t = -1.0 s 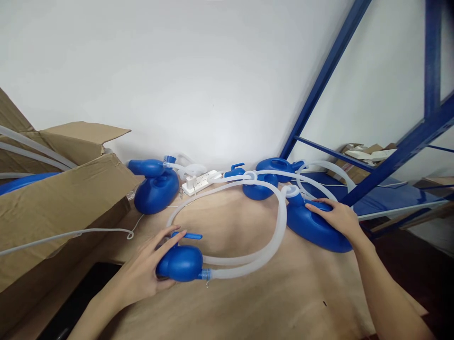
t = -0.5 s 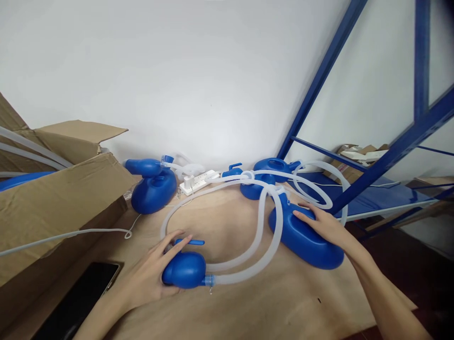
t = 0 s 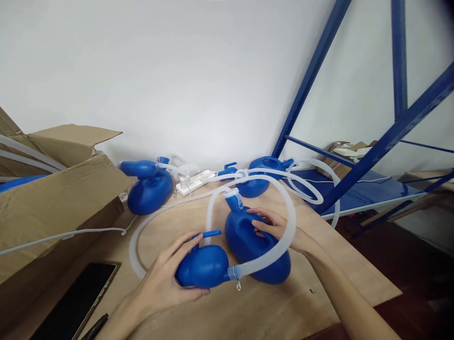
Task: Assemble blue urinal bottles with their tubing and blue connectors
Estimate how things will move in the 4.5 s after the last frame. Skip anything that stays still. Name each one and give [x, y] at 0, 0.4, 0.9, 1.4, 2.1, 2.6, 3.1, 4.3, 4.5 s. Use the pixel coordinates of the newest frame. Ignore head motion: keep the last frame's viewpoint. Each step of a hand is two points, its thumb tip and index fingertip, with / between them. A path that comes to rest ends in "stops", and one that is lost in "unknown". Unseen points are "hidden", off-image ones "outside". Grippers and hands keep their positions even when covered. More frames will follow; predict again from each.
blue urinal bottle: [255, 244] [244, 259] [242, 262] [248, 269] [297, 249] [296, 241] [296, 226] [306, 217] [306, 217]
blue funnel connector: [203, 266] [229, 253] [235, 231] [251, 235] [319, 228] [317, 217] [315, 203] [322, 197] [322, 197]
white corrugated tube: [284, 194] [155, 215] [133, 229] [116, 276] [185, 232] [212, 257] [217, 203] stops
left hand: [201, 284]/[202, 236] [237, 276]/[228, 255] [244, 227]/[233, 230] [235, 200]/[234, 219] [174, 239]/[172, 221] [203, 259]/[212, 259] [212, 265]/[230, 249] [152, 184]/[145, 179] [153, 186]/[148, 182]
right hand: [250, 221]/[244, 211] [234, 222]/[230, 212] [249, 229]/[238, 225] [249, 247]/[249, 226] [316, 231]/[316, 231] [314, 225]/[315, 226] [308, 210]/[315, 212] [238, 251]/[233, 237] [244, 242]/[238, 226]

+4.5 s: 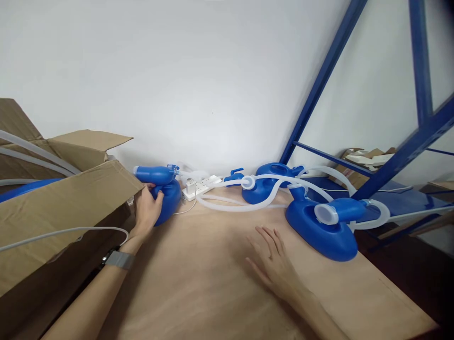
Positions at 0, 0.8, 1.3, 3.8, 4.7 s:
white corrugated tube: [221, 208] [221, 208] [239, 249] [256, 224] [256, 224]
blue urinal bottle: [258, 191] [258, 191] [258, 191] [244, 268] [232, 269]
white corrugated tube: [294, 180] [294, 180] [294, 180] [152, 226] [150, 227]
left hand: [159, 191]/[155, 186] [184, 209]/[173, 196] [206, 241]/[211, 220] [194, 238]/[198, 225] [192, 261]/[187, 240]
right hand: [252, 254]/[245, 237] [242, 221]/[241, 199] [278, 223]/[274, 222] [173, 279]/[184, 233] [209, 244]/[201, 246]

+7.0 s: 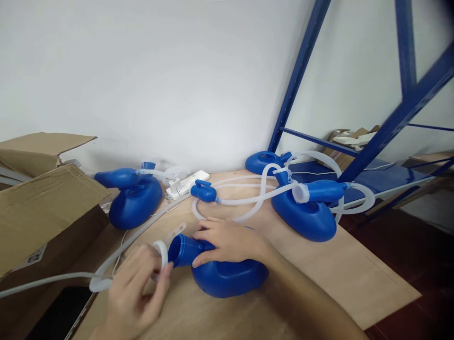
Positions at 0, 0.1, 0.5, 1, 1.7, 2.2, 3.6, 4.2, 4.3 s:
blue urinal bottle: [228, 269] [228, 268] [222, 256] [222, 256] [222, 256] [222, 256] [226, 261] [236, 263] [236, 264]
blue funnel connector: [204, 193] [204, 193] [204, 191] [199, 181] [222, 185] [212, 200] stops
white corrugated tube: [113, 257] [113, 257] [110, 251] [103, 253] [101, 254] [106, 252] [124, 247] stops
white plastic ring: [159, 259] [168, 267] [164, 262] [157, 249] [158, 249] [148, 247] [167, 254] [185, 254] [185, 253]
left hand: [170, 257]/[168, 274] [172, 267]/[175, 282] [169, 262]/[171, 275] [174, 256]/[179, 259] [165, 257]/[169, 254] [151, 254]/[159, 247] [165, 261]/[165, 240] [184, 261]/[190, 240] [186, 258]/[192, 239]
right hand: [191, 267]/[188, 242] [189, 257]/[185, 230] [213, 204]/[216, 192] [217, 187]/[215, 186] [251, 191]/[245, 188] [241, 203]/[236, 200] [249, 260]/[242, 229] [254, 263]/[251, 239] [251, 256]/[249, 235]

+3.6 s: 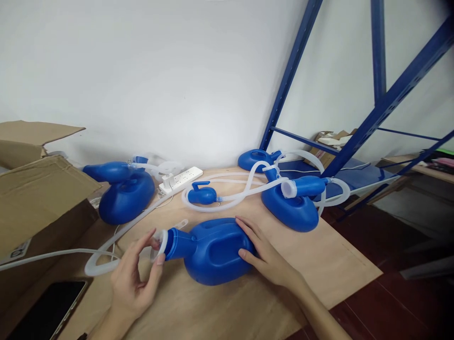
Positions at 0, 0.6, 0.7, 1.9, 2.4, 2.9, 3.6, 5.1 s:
blue urinal bottle: [219, 251] [228, 253] [227, 253] [227, 250] [228, 250] [226, 253] [233, 249] [228, 259]
white corrugated tube: [113, 240] [113, 240] [113, 240] [113, 240] [113, 240] [105, 249] [124, 241] [136, 234]
white plastic ring: [160, 246] [181, 242] [180, 241] [187, 237] [186, 243] [176, 250] stops
left hand: [158, 252]/[159, 232] [178, 251]/[184, 231] [180, 248]/[186, 230] [203, 242]/[207, 227] [197, 247]/[209, 238] [160, 280]/[170, 244] [176, 251]/[181, 215] [200, 240]/[190, 246]
right hand: [240, 249]/[234, 221] [245, 251]/[242, 229] [242, 245]/[240, 226] [236, 243]/[231, 226] [234, 243]/[231, 228] [238, 238]/[240, 235] [242, 235]/[245, 232] [204, 241]/[212, 229]

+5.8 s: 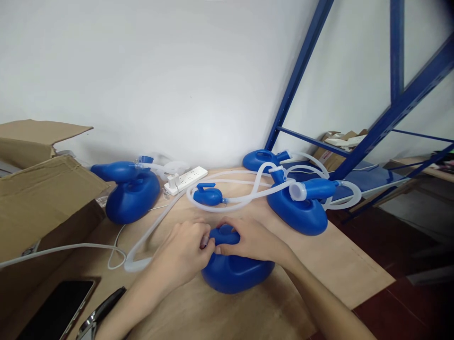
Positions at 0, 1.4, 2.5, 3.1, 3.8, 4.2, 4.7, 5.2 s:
blue urinal bottle: [236, 263] [235, 263] [235, 264] [233, 259] [228, 248] [223, 244] [219, 241] [219, 241]
white corrugated tube: [144, 238] [144, 241] [145, 244] [144, 214] [144, 185] [124, 159] [125, 170] [143, 180]
white plastic ring: [191, 256] [191, 256] [191, 256] [191, 256] [188, 245] [183, 237] stops
right hand: [215, 250]/[216, 233] [216, 244]/[214, 233] [213, 244]/[211, 233] [215, 238]/[215, 219] [214, 227]/[213, 206] [225, 192]/[226, 179] [281, 195]/[279, 179] [224, 201]/[217, 193]

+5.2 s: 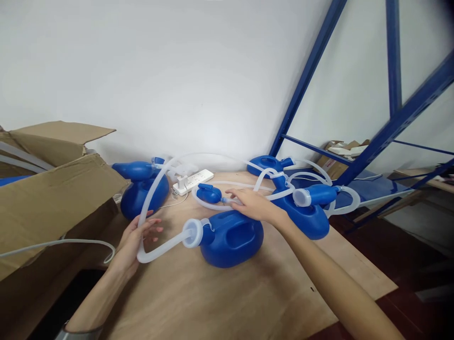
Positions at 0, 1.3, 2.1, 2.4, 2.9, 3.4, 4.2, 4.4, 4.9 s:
blue urinal bottle: [231, 239] [231, 239] [223, 214] [222, 218] [216, 216] [221, 204] [237, 180] stops
blue funnel connector: [209, 194] [200, 205] [211, 238] [208, 245] [205, 240] [218, 232] [248, 194] stops
white corrugated tube: [157, 179] [150, 211] [151, 213] [149, 220] [144, 221] [160, 216] [203, 196] [206, 193] [206, 193]
left hand: [157, 219]/[153, 211] [186, 223]/[182, 213] [185, 253]/[190, 232] [190, 255]/[188, 230] [192, 248]/[184, 221] [215, 242]/[201, 208] [246, 199]/[229, 186] [242, 207]/[230, 190] [164, 204]/[151, 190]
right hand: [231, 202]/[225, 195] [220, 207]/[219, 204] [231, 233]/[230, 228] [231, 239]/[229, 234] [221, 243]/[225, 228] [237, 223]/[228, 209] [254, 211]/[262, 195] [251, 212]/[255, 194] [244, 217]/[237, 214]

